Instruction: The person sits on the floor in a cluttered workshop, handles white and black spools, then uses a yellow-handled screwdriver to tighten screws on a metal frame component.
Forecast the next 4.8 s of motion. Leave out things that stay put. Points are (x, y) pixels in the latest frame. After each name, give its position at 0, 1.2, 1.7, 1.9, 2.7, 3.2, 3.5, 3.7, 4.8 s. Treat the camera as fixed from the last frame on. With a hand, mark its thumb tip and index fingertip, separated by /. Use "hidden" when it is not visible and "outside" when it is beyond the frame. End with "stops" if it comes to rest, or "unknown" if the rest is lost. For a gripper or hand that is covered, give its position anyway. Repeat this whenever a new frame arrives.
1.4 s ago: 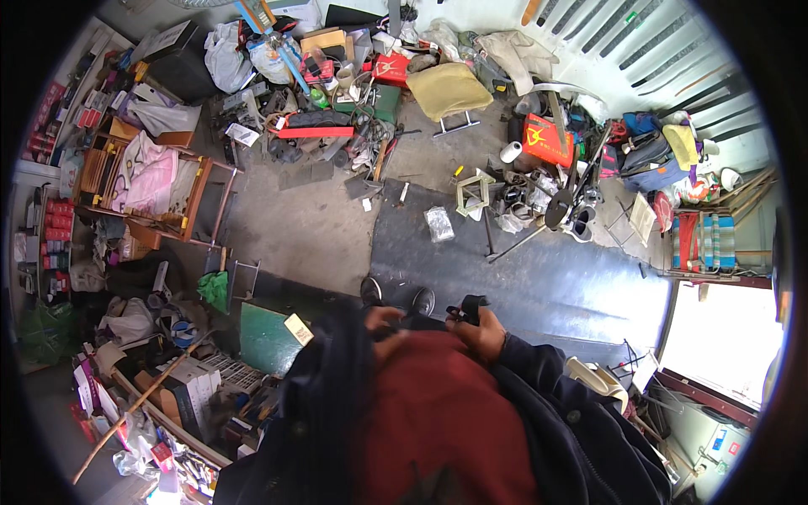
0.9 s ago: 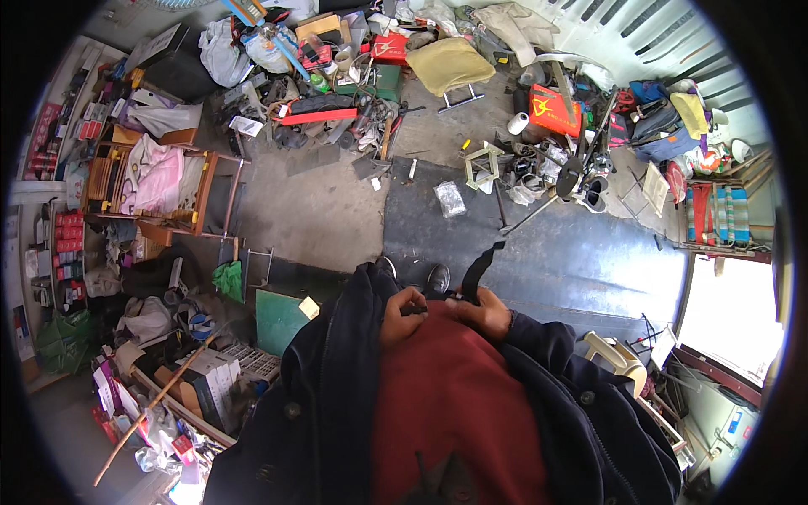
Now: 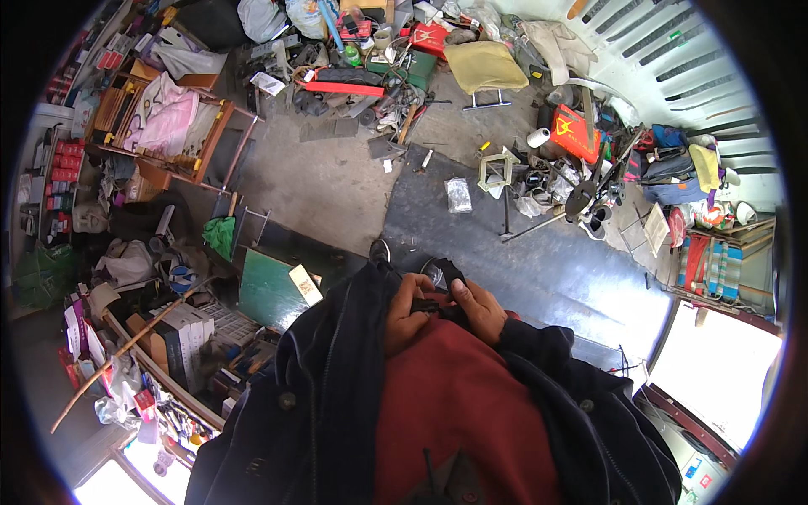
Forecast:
left hand: (427, 312)/(430, 287) (434, 308)/(433, 283) (430, 314)/(436, 281) (430, 318)/(438, 285) (420, 324)/(432, 292) (409, 325)/(414, 286) (415, 324)/(420, 287) (415, 324)/(419, 286) (410, 317)/(410, 288)
right hand: (453, 283)/(445, 296) (450, 270)/(448, 283) (439, 280)/(445, 288) (436, 287)/(441, 291) (435, 314)/(422, 295) (435, 322)/(420, 302) (426, 322)/(408, 298) (426, 324)/(410, 295) (434, 319)/(425, 303)

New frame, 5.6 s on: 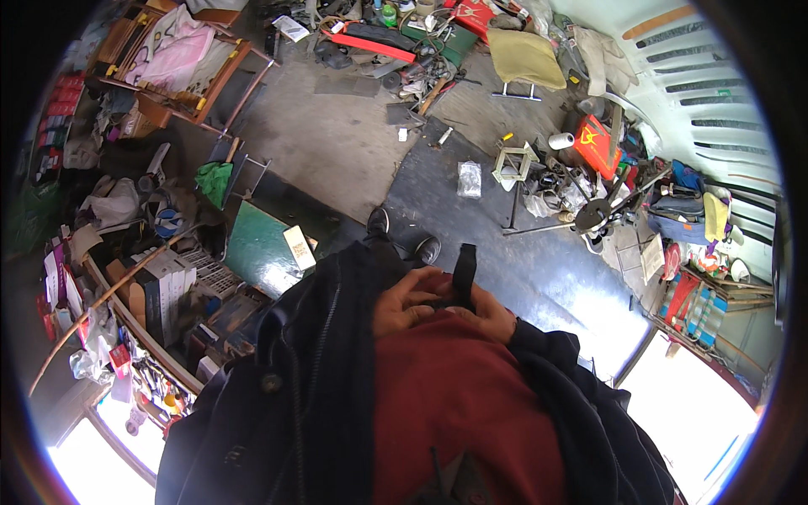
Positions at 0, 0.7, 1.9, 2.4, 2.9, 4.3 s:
smartphone with QR code on screen: (299, 247) (299, 247) (299, 247) (299, 247) hidden (317, 254)
left hand: (436, 312)/(440, 271) (406, 308)/(415, 283) (361, 352)/(359, 348) (324, 314)/(323, 312) (345, 171)/(346, 169) (328, 255)/(297, 255)
right hand: (449, 312)/(438, 285) (474, 285)/(466, 284) (503, 259)/(497, 249) (499, 303)/(494, 287) (482, 279)/(476, 265) (410, 283)/(416, 274)

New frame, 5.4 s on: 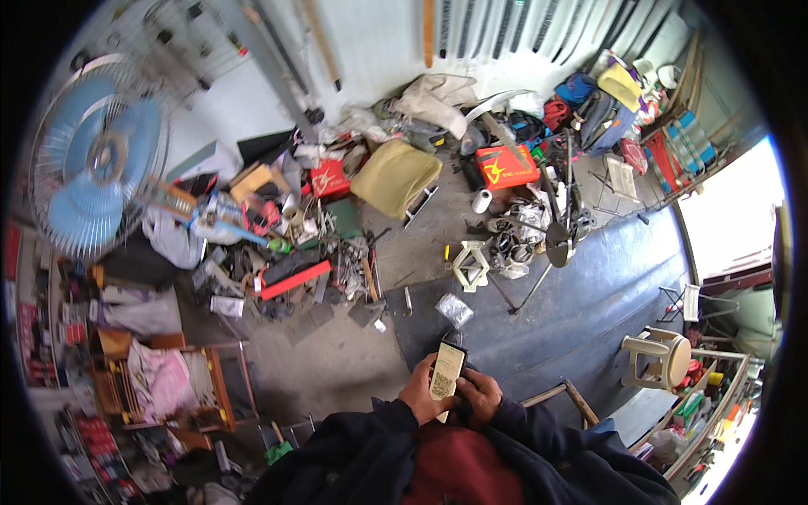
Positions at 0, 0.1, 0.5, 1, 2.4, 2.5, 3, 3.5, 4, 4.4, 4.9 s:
smartphone with QR code on screen: (446, 372) (457, 346) (506, 242) (476, 169) (503, 170) stops
large white thread spool: (481, 201) (481, 201) (481, 201) (481, 201) (481, 201) (481, 201) (481, 201) (481, 201) (481, 206) (503, 202) (484, 221)
left hand: (459, 400)/(441, 349) (472, 377)/(457, 322) (509, 284)/(501, 231) (472, 188)/(467, 170) (489, 178)/(500, 160) (496, 176)/(506, 159) (478, 176)/(482, 170) (472, 168)/(477, 168) (470, 202)/(490, 207) (503, 192)/(513, 194) (497, 216)/(505, 224)
right hand: (459, 383)/(447, 378) (468, 355)/(457, 348) (519, 255)/(505, 249) (490, 179)/(484, 186) (461, 235)/(467, 238) (462, 239)/(471, 241) (446, 248)/(453, 253) (445, 234)/(454, 240) (449, 223)/(460, 232) (457, 222)/(471, 234) (466, 218)/(486, 244)

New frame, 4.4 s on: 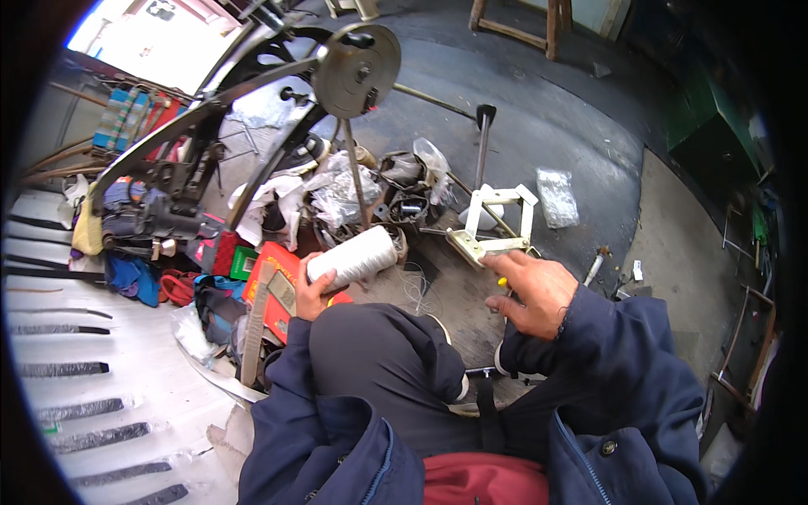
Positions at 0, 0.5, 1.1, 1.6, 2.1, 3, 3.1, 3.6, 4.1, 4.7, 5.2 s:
large white thread spool: (352, 259) (473, 238) (517, 186) (502, 295) (511, 276) (530, 270) (574, 280) (580, 236) (594, 172) (545, 219) (502, 245)
left hand: (333, 272)/(323, 254) (423, 221)/(414, 195) (514, 268)/(519, 225) (456, 254)/(458, 250) (429, 233)/(433, 225) (439, 235)/(449, 231) (460, 245)/(469, 240) (472, 252)/(483, 246) (512, 292)/(521, 291) (501, 267)/(509, 248) (490, 266)/(472, 195)
right hand: (492, 306)/(486, 258) (530, 290)/(521, 186) (559, 228)/(579, 160) (556, 289)/(532, 227) (567, 271)/(541, 217) (578, 260)/(569, 211) (638, 265)/(574, 214) (661, 228)/(598, 182) (657, 180)/(629, 161) (618, 204)/(583, 200) (582, 222)/(534, 216)

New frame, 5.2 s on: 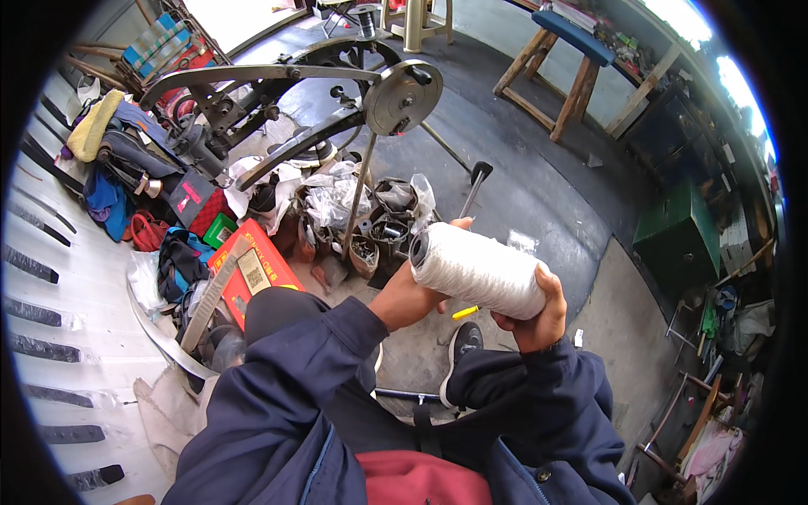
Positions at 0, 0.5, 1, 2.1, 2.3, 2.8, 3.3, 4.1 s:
large white thread spool: (480, 270) (500, 257) (471, 312) (524, 247) (531, 248) (525, 251) (519, 248) (487, 311)
clear plastic bag: (227, 347) (227, 347) (227, 347) (227, 347) (227, 347) (236, 352) (233, 349) (349, 233)
left hand: (466, 284)/(465, 226) (457, 278)/(461, 274) (454, 279)/(457, 287) (304, 264)/(303, 249) (262, 349)/(256, 339) (262, 365)/(267, 350) (225, 359)/(221, 357) (347, 248)/(347, 231)
right hand: (547, 265)/(508, 256) (539, 265)/(536, 249) (520, 310)/(504, 264) (536, 247)/(518, 240) (540, 249)/(524, 242) (532, 250)/(522, 244) (531, 249)/(519, 237) (500, 364)/(471, 287)

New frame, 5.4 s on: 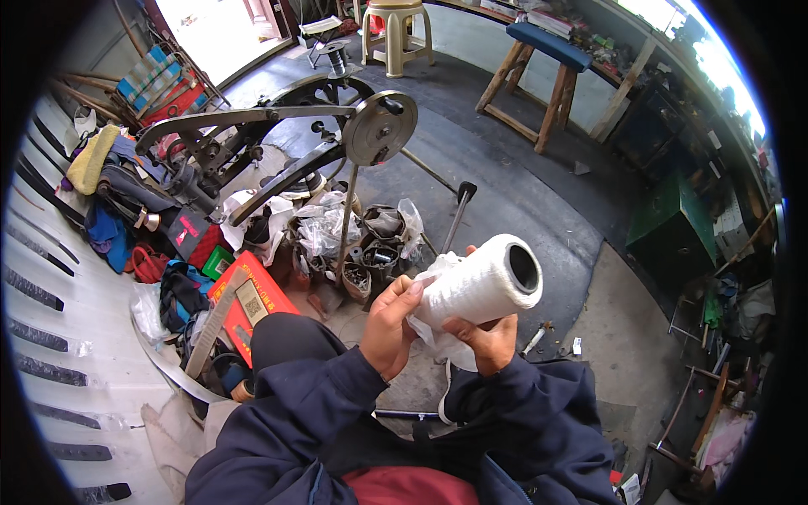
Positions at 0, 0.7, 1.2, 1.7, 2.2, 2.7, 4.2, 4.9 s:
large white thread spool: (480, 285) (435, 308) (418, 305) (421, 300) (402, 289) (399, 288) (444, 292) (413, 294)
clear plastic bag: (436, 309) (492, 272) (531, 279) (553, 290) (484, 297) (512, 306) (565, 301) (502, 298)
left hand: (416, 284)/(423, 292) (401, 289)/(406, 293) (387, 288)/(392, 283) (402, 323)/(415, 280) (366, 302)/(374, 266) (360, 297)/(373, 268) (409, 328)/(429, 270) (406, 289)/(403, 289)
right hand: (441, 330)/(472, 258) (409, 328)/(440, 276) (418, 327)/(431, 276) (431, 318)/(432, 275) (452, 301)/(478, 251) (450, 290)/(452, 283) (474, 262)/(432, 250) (438, 278)/(415, 277)

